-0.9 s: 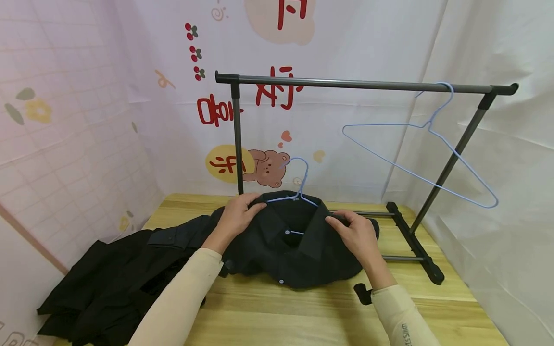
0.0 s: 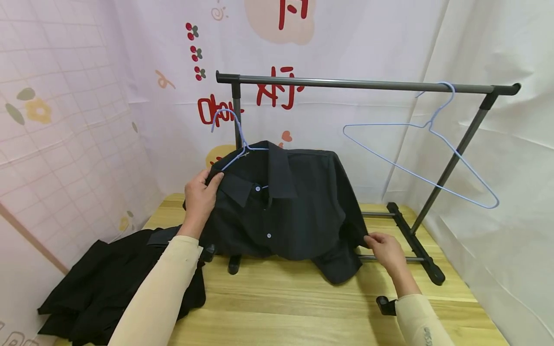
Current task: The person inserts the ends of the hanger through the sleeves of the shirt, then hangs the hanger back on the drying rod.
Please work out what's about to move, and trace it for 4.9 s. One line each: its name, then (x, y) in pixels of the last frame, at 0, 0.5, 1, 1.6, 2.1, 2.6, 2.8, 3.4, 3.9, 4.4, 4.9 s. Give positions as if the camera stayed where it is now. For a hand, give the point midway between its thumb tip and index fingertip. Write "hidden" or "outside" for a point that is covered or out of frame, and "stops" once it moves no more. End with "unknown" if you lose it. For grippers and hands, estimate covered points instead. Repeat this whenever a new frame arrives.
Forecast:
black button-up shirt: (287, 211) (294, 212) (296, 225) (294, 244) (295, 246) (294, 247) (295, 247) (296, 233) (312, 230) (326, 227) (330, 226)
light blue wire hanger: (245, 147) (240, 151) (265, 166) (295, 195) (296, 201) (295, 205) (296, 205) (342, 197) (368, 198) (388, 195) (396, 199)
left hand: (221, 174) (219, 177) (237, 186) (262, 204) (267, 213) (271, 211) (270, 209) (234, 207) (222, 228) (218, 232) (215, 231)
right hand: (370, 236) (433, 195) (381, 204) (326, 211) (323, 217) (319, 222) (321, 221) (357, 222) (379, 226) (395, 226) (402, 228)

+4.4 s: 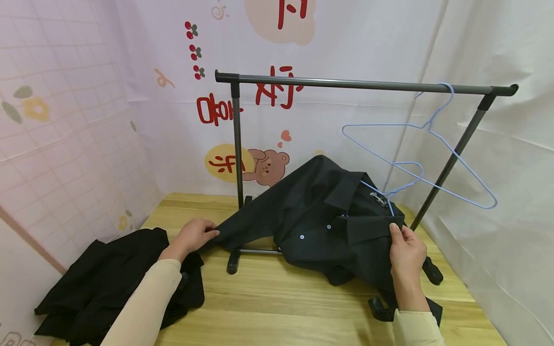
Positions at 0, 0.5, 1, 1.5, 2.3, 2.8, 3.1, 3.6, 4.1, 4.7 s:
black button-up shirt: (325, 227) (329, 226) (330, 227) (332, 228) (331, 230) (334, 229) (328, 229) (323, 242) (325, 242) (318, 246)
light blue wire hanger: (387, 195) (395, 199) (399, 203) (402, 206) (400, 206) (400, 205) (398, 204) (402, 213) (405, 213) (414, 219)
left hand: (217, 232) (214, 231) (185, 207) (180, 207) (275, 231) (289, 231) (282, 195) (254, 220) (241, 235) (215, 197)
right hand: (394, 226) (401, 228) (404, 232) (406, 241) (403, 240) (404, 241) (400, 242) (403, 246) (405, 248) (410, 250)

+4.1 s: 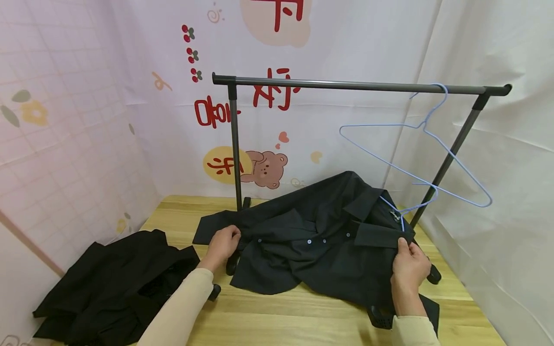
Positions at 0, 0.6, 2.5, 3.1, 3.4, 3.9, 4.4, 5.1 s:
black button-up shirt: (324, 242) (317, 246) (318, 249) (314, 247) (304, 247) (299, 249) (289, 251) (289, 242)
light blue wire hanger: (402, 212) (411, 218) (416, 217) (393, 211) (377, 207) (363, 213) (343, 211) (321, 164)
left hand: (240, 236) (213, 199) unknown
right hand: (402, 247) (408, 249) (414, 249) (395, 245) (378, 238) (363, 246) (346, 240) (333, 190)

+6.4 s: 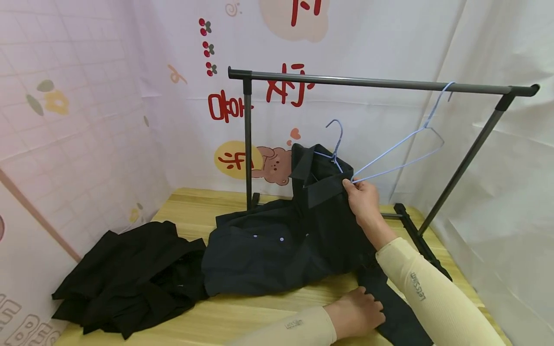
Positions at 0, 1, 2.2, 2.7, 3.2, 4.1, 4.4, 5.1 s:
black button-up shirt: (299, 238) (315, 241) (323, 250) (323, 252) (322, 252) (316, 258) (306, 260) (295, 259)
light blue wire hanger: (334, 157) (391, 199) (418, 217) (421, 219) (420, 221) (404, 221) (378, 217) (357, 205)
left hand: (377, 330) (224, 239) (258, 293) (246, 270) (215, 242) (232, 264) (230, 283) (229, 253)
right hand: (347, 186) (391, 220) (417, 236) (420, 238) (417, 243) (399, 249) (379, 246) (360, 237)

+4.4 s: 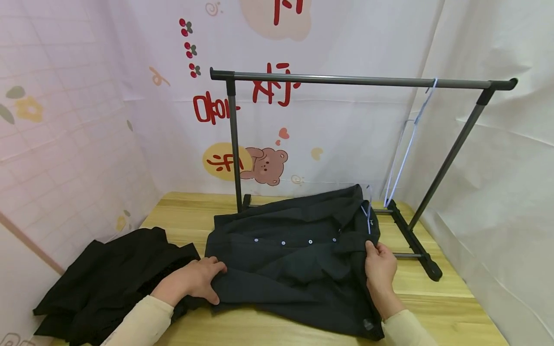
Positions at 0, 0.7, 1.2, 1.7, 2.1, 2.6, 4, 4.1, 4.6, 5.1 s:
black button-up shirt: (299, 261) (288, 261) (284, 261) (282, 262) (281, 261) (283, 263) (390, 237) (394, 233) (407, 222) (408, 226)
light blue wire hanger: (369, 214) (347, 202) (343, 199) (336, 194) (338, 192) (354, 200) (469, 143) (476, 136) (498, 113) (479, 121)
left hand: (222, 289) (219, 258) (223, 237) (234, 180) (240, 172) stops
right hand: (371, 243) (352, 235) (348, 231) (341, 225) (342, 222) (354, 232) (481, 172) unknown

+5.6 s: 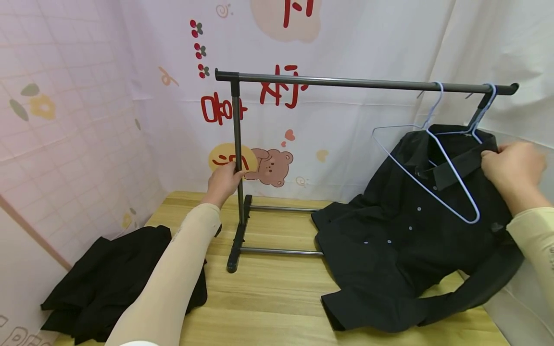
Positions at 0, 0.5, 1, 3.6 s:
crumpled black garment: (119, 283) (119, 283) (119, 283) (173, 264)
left hand: (242, 173) (243, 173) (242, 185) (173, 241)
right hand: (499, 158) (494, 160) (484, 173) (222, 269)

